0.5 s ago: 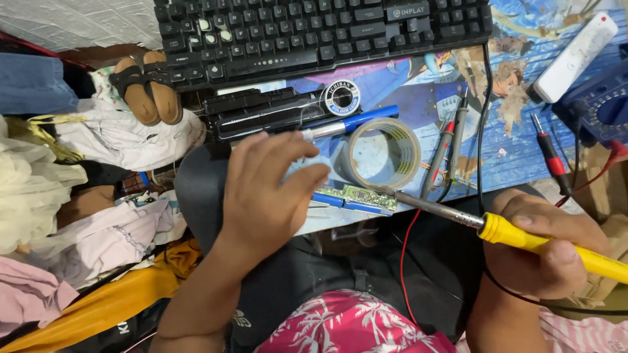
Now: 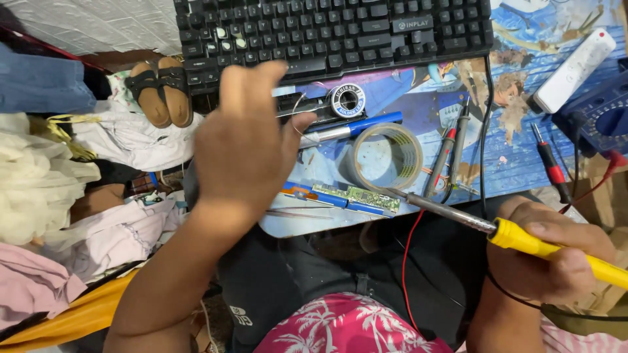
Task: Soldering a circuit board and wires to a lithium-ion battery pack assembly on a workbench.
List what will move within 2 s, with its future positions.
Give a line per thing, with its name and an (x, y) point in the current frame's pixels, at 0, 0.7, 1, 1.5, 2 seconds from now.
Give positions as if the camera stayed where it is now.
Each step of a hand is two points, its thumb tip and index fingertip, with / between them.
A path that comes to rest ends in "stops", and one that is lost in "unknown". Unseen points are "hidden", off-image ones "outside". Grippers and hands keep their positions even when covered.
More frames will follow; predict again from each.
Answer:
yellow-handled soldering iron: (510, 235) (521, 232) (538, 223) (558, 195) (516, 153)
blue and silver desoldering pump: (348, 129) (349, 128) (297, 118) (113, 147) (335, 190)
left hand: (314, 113)/(280, 74) (305, 149)/(288, 147) (244, 137)/(234, 126) (170, 194)/(169, 174) (335, 221)/(345, 223)
right hand: (571, 257)/(537, 235) (581, 256)/(547, 230) (595, 250)/(561, 222) (605, 239)/(584, 200) (516, 204)/(488, 171)

